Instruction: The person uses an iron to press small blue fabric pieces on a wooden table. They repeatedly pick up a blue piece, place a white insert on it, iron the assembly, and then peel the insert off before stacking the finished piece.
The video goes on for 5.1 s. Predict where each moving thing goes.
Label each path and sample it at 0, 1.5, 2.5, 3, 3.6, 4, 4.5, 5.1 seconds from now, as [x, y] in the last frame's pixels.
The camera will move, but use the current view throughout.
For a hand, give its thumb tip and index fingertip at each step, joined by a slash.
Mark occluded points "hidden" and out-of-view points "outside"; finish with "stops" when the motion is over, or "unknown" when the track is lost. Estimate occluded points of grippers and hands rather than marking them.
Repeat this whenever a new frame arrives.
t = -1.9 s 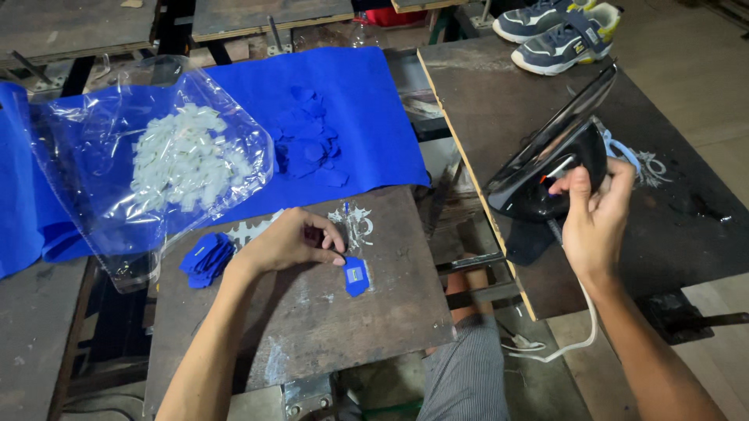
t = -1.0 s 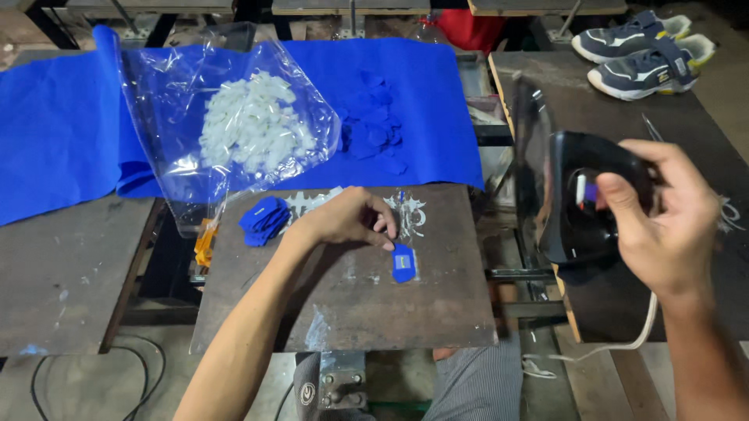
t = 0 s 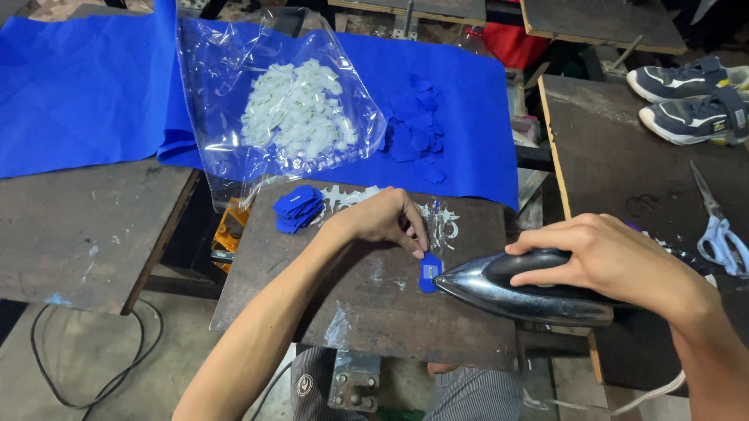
right hand: [518, 290]/[515, 257] [510, 275]/[503, 244] [511, 272]/[505, 243] [510, 272]/[504, 245] [513, 272]/[505, 245] [510, 271]/[504, 240] [512, 270]/[507, 244] [510, 278]/[505, 251]

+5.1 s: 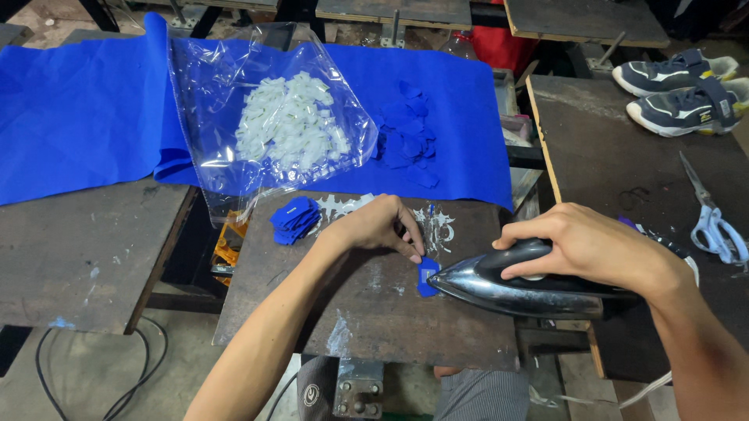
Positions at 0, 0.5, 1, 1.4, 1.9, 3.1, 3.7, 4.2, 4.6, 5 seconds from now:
black electric iron: [521, 281] [521, 277] [520, 276] [522, 276] [522, 277] [520, 275] [523, 277] [519, 274] [607, 247] [699, 208]
right hand: [505, 278]/[499, 252] [505, 273]/[499, 247] [505, 272]/[500, 248] [507, 273]/[504, 250] [507, 272]/[504, 250] [504, 271]/[500, 244] [507, 274]/[503, 251] [504, 273]/[498, 246] [616, 236]/[625, 201] outside

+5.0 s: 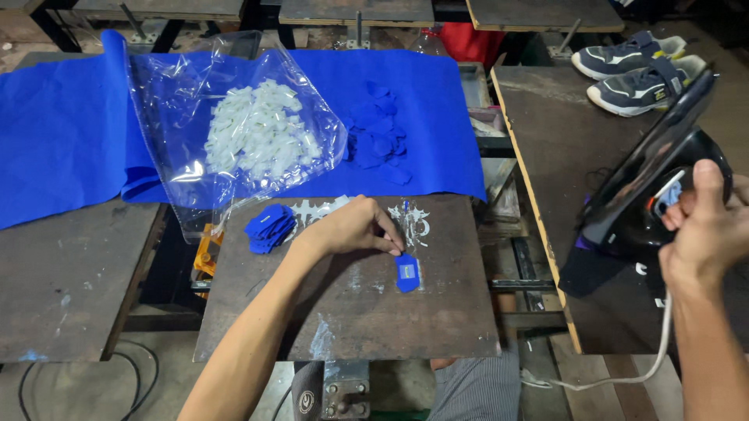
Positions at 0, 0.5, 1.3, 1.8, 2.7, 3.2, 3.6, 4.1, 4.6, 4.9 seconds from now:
small blue fabric piece: [407, 272] [407, 273] [408, 273] [409, 272] [414, 235] [420, 229] [426, 224] stops
small translucent white insert: [407, 271] [407, 271] [407, 271] [406, 271] [413, 237] [415, 229] [419, 226] stops
left hand: [400, 255]/[404, 250] [401, 256]/[407, 253] [402, 256]/[401, 256] [401, 253]/[404, 250] [423, 222]/[424, 198] [423, 235]/[421, 191] [422, 222]/[421, 183] [426, 220]/[434, 194] [428, 220]/[439, 216] [427, 220]/[436, 219]
right hand: [706, 166]/[706, 205] [684, 192]/[670, 220] outside [421, 256]/[414, 250] [431, 234]/[424, 225] [433, 232]/[430, 219] [434, 231]/[429, 219] [435, 230]/[425, 223] stops

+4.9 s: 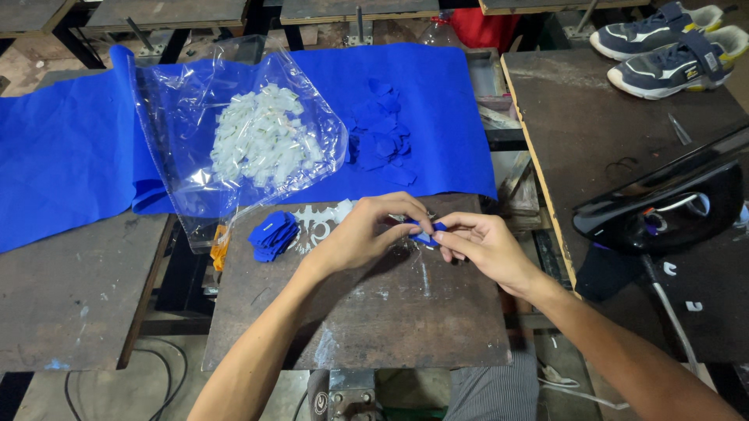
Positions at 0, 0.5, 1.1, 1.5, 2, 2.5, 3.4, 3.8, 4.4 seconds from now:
small blue fabric piece: [427, 235] [431, 230] [431, 229] [428, 232] [426, 232] [428, 236] [265, 223] [268, 227] [272, 227]
small translucent white insert: [424, 234] [409, 229] [356, 212] hidden hidden hidden hidden hidden hidden
left hand: [425, 229]/[435, 227] [412, 227]/[421, 226] [359, 210]/[365, 208] [371, 198]/[374, 201] [422, 238]/[423, 231] [418, 237]/[422, 240] [262, 220]/[262, 214] [266, 222]/[260, 218] [280, 190]/[286, 186]

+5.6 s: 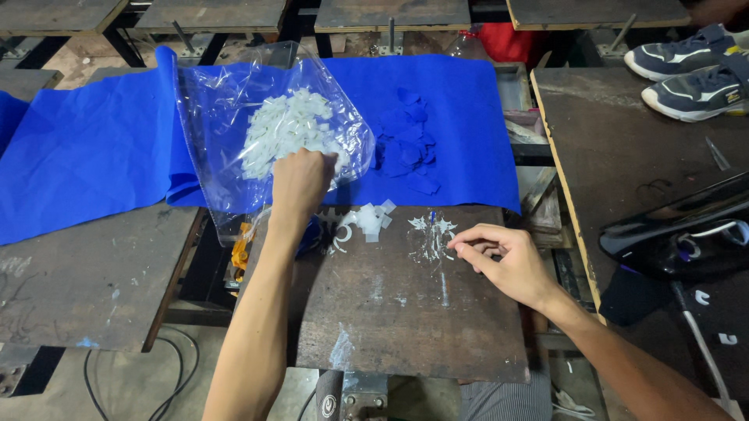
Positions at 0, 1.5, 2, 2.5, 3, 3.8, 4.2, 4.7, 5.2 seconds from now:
small blue fabric piece: [424, 185] [424, 185] [424, 185] [424, 185] [427, 184] [425, 183] [374, 193] [386, 191] [427, 191]
left hand: [328, 165]/[321, 175] [439, 239]/[456, 228] [456, 253]/[469, 232] [416, 191]/[427, 187] [415, 192]/[411, 183] [414, 190]/[416, 175] [374, 176]/[377, 174] [388, 178]/[376, 180] [420, 194]/[431, 183]
right hand: [459, 247]/[451, 242] [466, 236]/[461, 212] [459, 247]/[461, 218] [468, 237]/[466, 223] stops

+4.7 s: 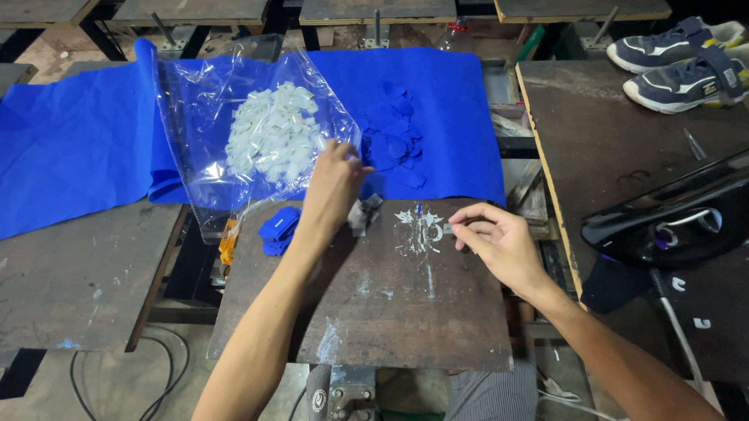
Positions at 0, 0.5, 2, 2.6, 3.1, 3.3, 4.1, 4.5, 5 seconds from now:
small translucent white insert: [448, 228] [446, 229] [436, 236] [440, 234] [438, 242] [434, 249] [434, 248] [431, 267] [431, 277]
small blue fabric piece: [372, 185] [413, 185] [428, 212] [433, 230] [432, 247] [428, 259] [420, 263] [419, 268] [423, 276]
left hand: [374, 172]/[362, 174] [406, 188]/[417, 176] [418, 213]/[416, 199] [427, 236]/[432, 219] [427, 262]/[431, 240] [425, 257]/[434, 236] [420, 264]/[424, 238] [420, 274]/[428, 251] [422, 274]/[429, 264]
right hand: [454, 228]/[453, 216] [452, 228]/[450, 217] [443, 240]/[441, 224] [447, 235]/[446, 224] [449, 244]/[444, 234] [445, 254]/[440, 242] [447, 252]/[440, 245] [438, 266]/[429, 262] [442, 276]/[434, 266]

